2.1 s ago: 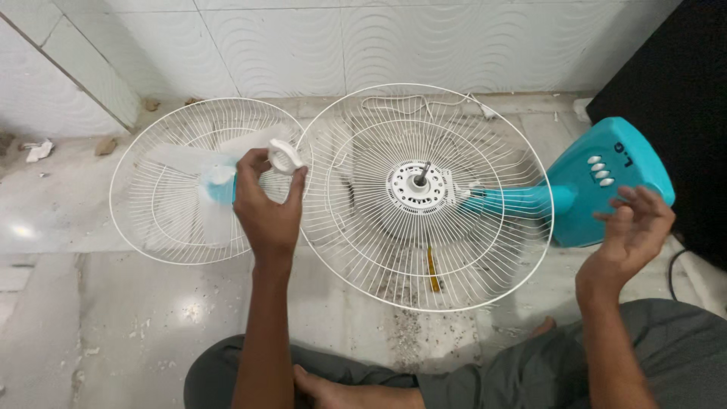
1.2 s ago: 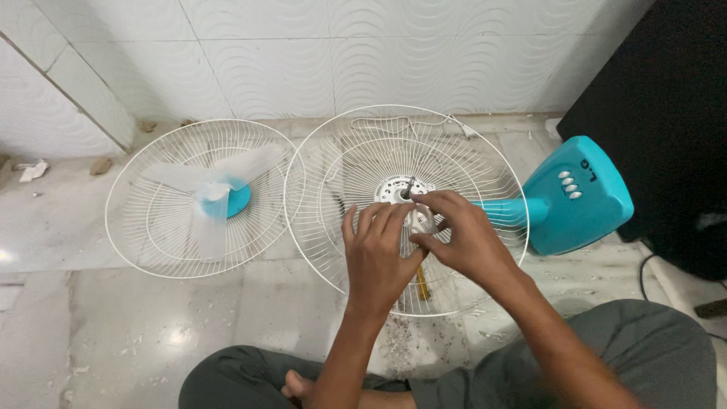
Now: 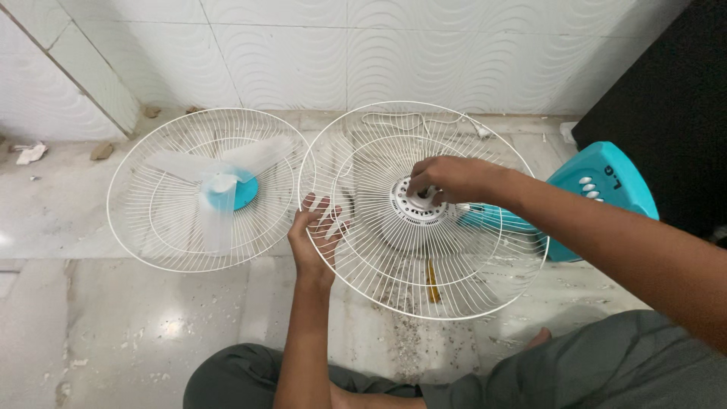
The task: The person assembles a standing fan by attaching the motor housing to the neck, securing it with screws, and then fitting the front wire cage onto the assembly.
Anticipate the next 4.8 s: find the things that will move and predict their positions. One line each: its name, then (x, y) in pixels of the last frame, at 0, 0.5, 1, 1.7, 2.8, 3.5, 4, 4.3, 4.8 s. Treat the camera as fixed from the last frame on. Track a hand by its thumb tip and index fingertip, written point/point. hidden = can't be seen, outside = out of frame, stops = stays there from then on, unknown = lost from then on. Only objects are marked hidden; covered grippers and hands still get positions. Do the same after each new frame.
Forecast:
right hand: (433, 204)/(408, 196) (431, 206)/(407, 197) (417, 207)/(417, 185) (415, 197)/(430, 169) (415, 205)/(418, 183) (429, 199)/(393, 192) (425, 211)/(405, 196) (413, 206)/(414, 183) (414, 198)/(418, 160)

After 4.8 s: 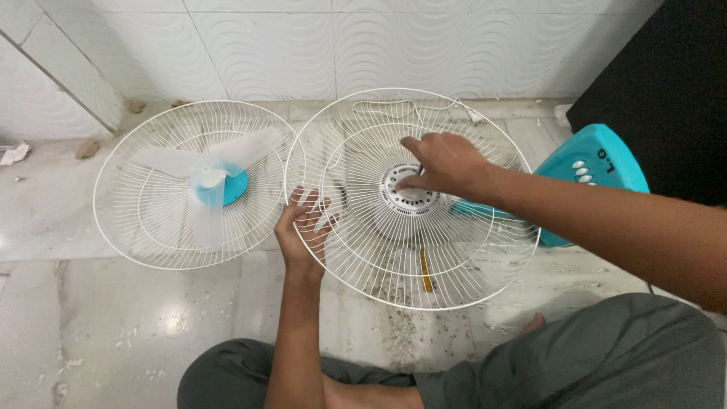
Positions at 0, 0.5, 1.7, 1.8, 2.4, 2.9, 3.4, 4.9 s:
right hand: (405, 189)/(408, 149) (420, 195)/(391, 188) (401, 196)/(386, 161) (423, 198)/(386, 179) (417, 200)/(400, 181) (398, 194)/(421, 182) (404, 185)/(395, 154) (392, 188)/(423, 182)

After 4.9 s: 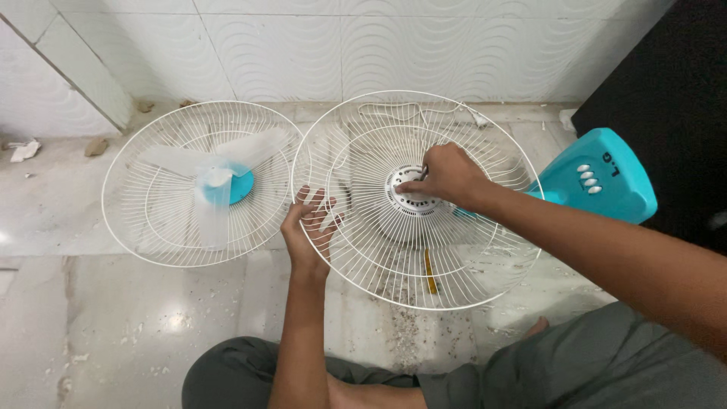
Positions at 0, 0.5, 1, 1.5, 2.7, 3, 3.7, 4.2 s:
right hand: (399, 189)/(430, 183) (429, 197)/(403, 182) (416, 198)/(426, 176) (406, 194)/(432, 182) (406, 190)/(427, 186) (405, 195)/(431, 181) (422, 202)/(413, 181) (403, 188)/(429, 181)

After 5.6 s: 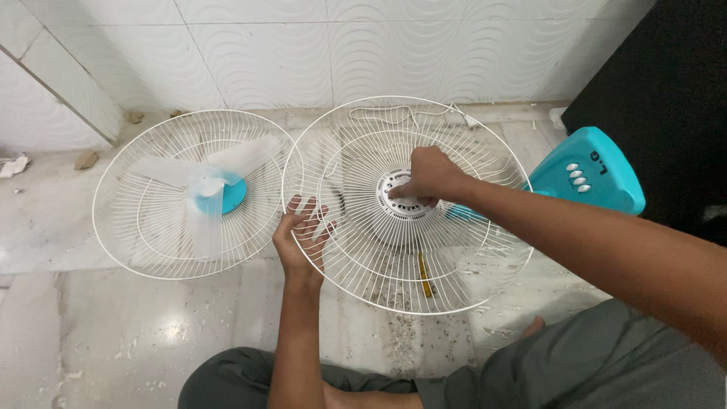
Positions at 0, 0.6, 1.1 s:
right hand: (394, 196)/(419, 188) (406, 193)/(388, 178) (410, 207)/(393, 188)

